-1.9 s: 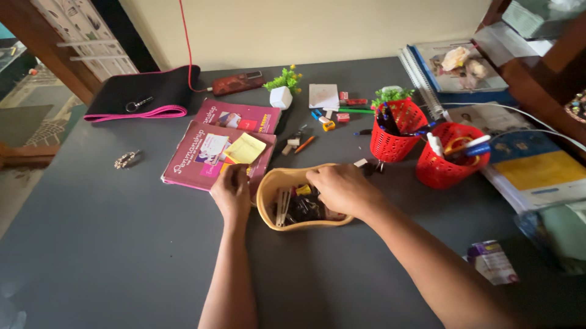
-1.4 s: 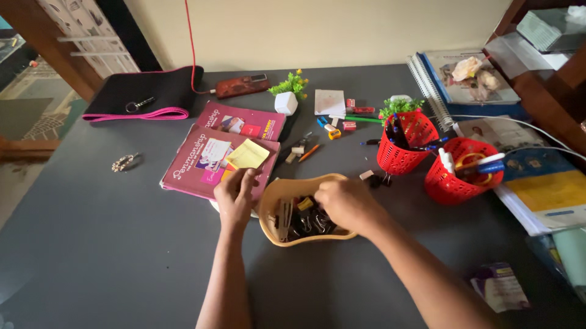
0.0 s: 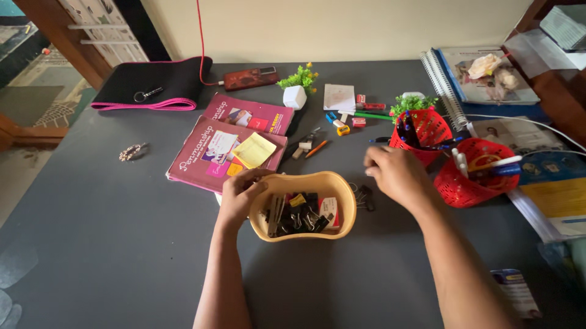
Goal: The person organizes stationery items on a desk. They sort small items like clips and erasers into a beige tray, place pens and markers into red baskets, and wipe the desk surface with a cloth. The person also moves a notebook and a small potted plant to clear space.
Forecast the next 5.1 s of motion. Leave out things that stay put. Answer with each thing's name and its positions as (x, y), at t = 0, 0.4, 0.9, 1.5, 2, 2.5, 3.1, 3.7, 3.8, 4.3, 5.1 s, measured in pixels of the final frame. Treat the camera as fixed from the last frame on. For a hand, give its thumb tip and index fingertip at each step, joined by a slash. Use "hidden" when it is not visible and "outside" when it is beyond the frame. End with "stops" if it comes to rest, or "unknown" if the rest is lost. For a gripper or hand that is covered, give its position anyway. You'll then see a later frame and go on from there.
white eraser: (376, 173) (376, 173) (376, 173) (376, 173) (362, 164) (349, 178) (323, 208) stops
white eraser: (298, 154) (298, 154) (298, 154) (298, 154) (298, 154) (298, 154) (298, 154) (300, 155) (300, 155) (302, 157) (310, 166)
right hand: (367, 168)/(370, 162) (321, 202)/(312, 195) (325, 187)/(320, 186) (388, 170)/(377, 166) (366, 165)/(359, 155) (335, 202)/(336, 198) (343, 164)/(338, 160) (304, 160)/(298, 148) (304, 159)/(300, 149) (310, 154)/(306, 151) (319, 166)/(313, 161)

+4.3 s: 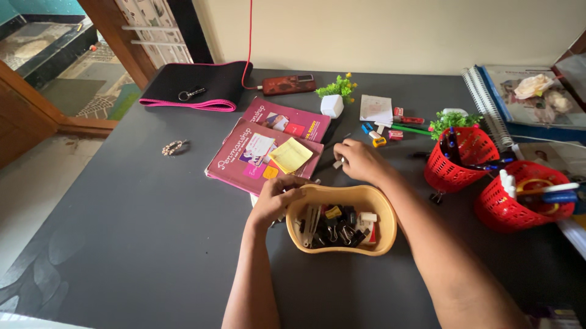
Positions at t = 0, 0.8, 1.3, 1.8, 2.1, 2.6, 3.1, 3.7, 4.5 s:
beige plastic tray: (341, 220) (340, 220) (338, 218) (336, 217) (327, 215) (300, 222) (314, 218) (328, 217) (309, 213)
white eraser: hidden hidden (363, 174) (371, 186) (375, 192) (371, 193) hidden hidden hidden
white eraser: (338, 164) (344, 173) (350, 175) stops
left hand: (302, 193)/(310, 185) (301, 192)/(308, 184) (302, 190)/(308, 183) (299, 190)/(308, 182) (290, 190)/(294, 182) (267, 193)/(275, 187) (280, 190)/(285, 182) (291, 188)/(296, 180) (272, 188)/(280, 181)
right hand: (345, 162)/(341, 158) (353, 174)/(347, 169) (361, 179)/(350, 164) (374, 169)/(368, 167) (405, 165)/(392, 164) (370, 187)/(374, 181) (356, 193)/(356, 185) (353, 201)/(358, 196) (372, 192)/(373, 186)

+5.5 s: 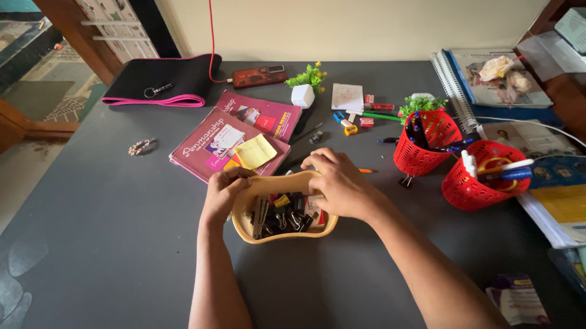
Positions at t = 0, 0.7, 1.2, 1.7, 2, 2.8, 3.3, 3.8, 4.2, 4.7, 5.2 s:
white eraser: hidden hidden (321, 165) (321, 160) (311, 211) hidden hidden (321, 206) stops
white paper note: (347, 97) (347, 97) (347, 97) (347, 97) (347, 97) (347, 97) (347, 97) (347, 97) (347, 97) (337, 105) (333, 157)
yellow pencil sharpener: (351, 130) (351, 130) (351, 130) (351, 130) (351, 130) (351, 130) (351, 130) (346, 135) (342, 139) (338, 144) hidden
blue pencil sharpener: (339, 117) (339, 117) (339, 117) (339, 117) (339, 117) (339, 117) (339, 117) (339, 117) (339, 117) (334, 127) (341, 185)
left hand: (246, 183)/(253, 175) (249, 182)/(255, 176) (240, 183)/(248, 177) (242, 175)/(252, 172) (243, 174)/(255, 167) (246, 177)/(258, 170) (255, 182)/(260, 174) (246, 177)/(255, 174) (229, 157)/(240, 158) (239, 159)/(252, 161) (238, 159)/(249, 161)
right hand: (315, 202)/(315, 193) (315, 204)/(320, 193) (334, 167)/(326, 159) (325, 162)/(326, 155) (312, 214)/(302, 208) (316, 206)/(313, 207) (317, 201)/(314, 204) (324, 160)/(323, 152) (340, 119)/(357, 96) (333, 119)/(346, 107) (347, 174)/(349, 157)

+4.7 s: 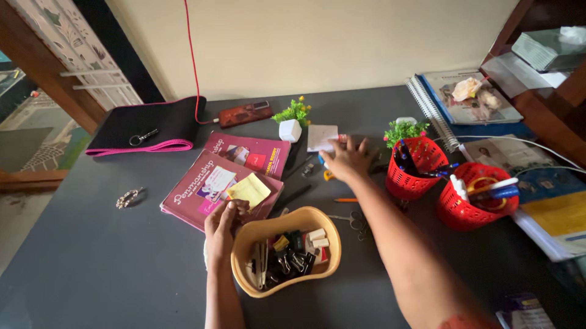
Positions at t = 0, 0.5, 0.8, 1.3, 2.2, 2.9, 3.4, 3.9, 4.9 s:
white paper note: (322, 138) (330, 201) (332, 210) stops
white eraser: (331, 159) (331, 159) (331, 159) (327, 188) (318, 245) (319, 242) (319, 242) (319, 242) hidden
white eraser: hidden hidden (347, 218) hidden hidden hidden hidden (345, 226) (321, 250)
blue pencil sharpener: (321, 160) (337, 219) stops
right hand: (320, 152)/(331, 139) (341, 206)/(340, 189) (350, 222)/(361, 215) (346, 226)/(354, 219) (318, 248)/(323, 241) (329, 219)/(341, 216) (353, 225)/(347, 217) (350, 227)/(347, 211) (328, 238)/(320, 226)

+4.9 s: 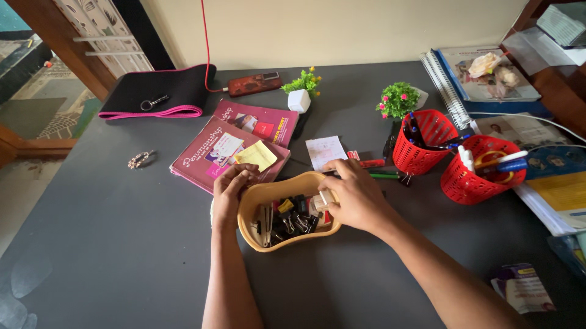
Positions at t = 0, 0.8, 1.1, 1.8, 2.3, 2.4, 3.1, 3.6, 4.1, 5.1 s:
beige plastic tray: (289, 211) (290, 212) (290, 215) (249, 228) (264, 226) (276, 222) (300, 203) stops
white eraser: (324, 196) (335, 201) stops
white eraser: hidden hidden hidden hidden hidden hidden (347, 162) (328, 190) (323, 194) (315, 201)
left hand: (246, 172)/(254, 167) (251, 180)/(260, 173) (255, 195)/(266, 188) (216, 203)/(226, 196) (232, 200)/(239, 192) (242, 195)/(248, 188) (217, 165)/(227, 164) (246, 176)/(254, 172) (252, 177)/(258, 174) (239, 171)/(251, 172)
right hand: (331, 201)/(324, 189) (370, 160)/(365, 160) (356, 173)/(349, 171) (304, 201)/(294, 184) (325, 189)/(316, 181) (335, 187)/(326, 178) (349, 165)/(347, 156) (327, 194)/(328, 185) (331, 183)/(330, 173) (368, 157)/(367, 151)

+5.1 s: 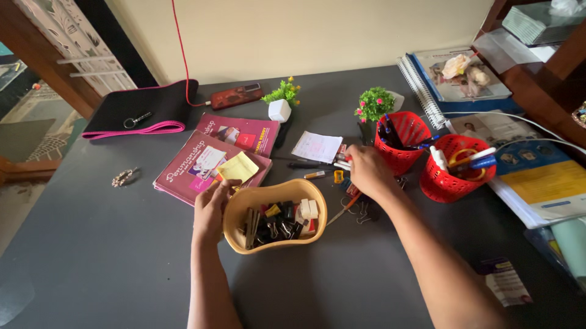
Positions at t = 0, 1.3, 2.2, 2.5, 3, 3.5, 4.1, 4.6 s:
beige plastic tray: (274, 216) (278, 216) (273, 216) (267, 216) (259, 219) (267, 219) stops
yellow pencil sharpener: (339, 176) (339, 176) (332, 187) (320, 164) (282, 207) stops
left hand: (225, 183)/(238, 183) (238, 194)/(244, 187) (234, 202)/(238, 191) stops
right hand: (352, 160)/(350, 155) (343, 177)/(342, 173) (333, 195)/(330, 181) (319, 172)/(321, 157) (283, 219)/(283, 200) (357, 178)/(359, 175) (344, 189)/(346, 175) (344, 192)/(342, 176)

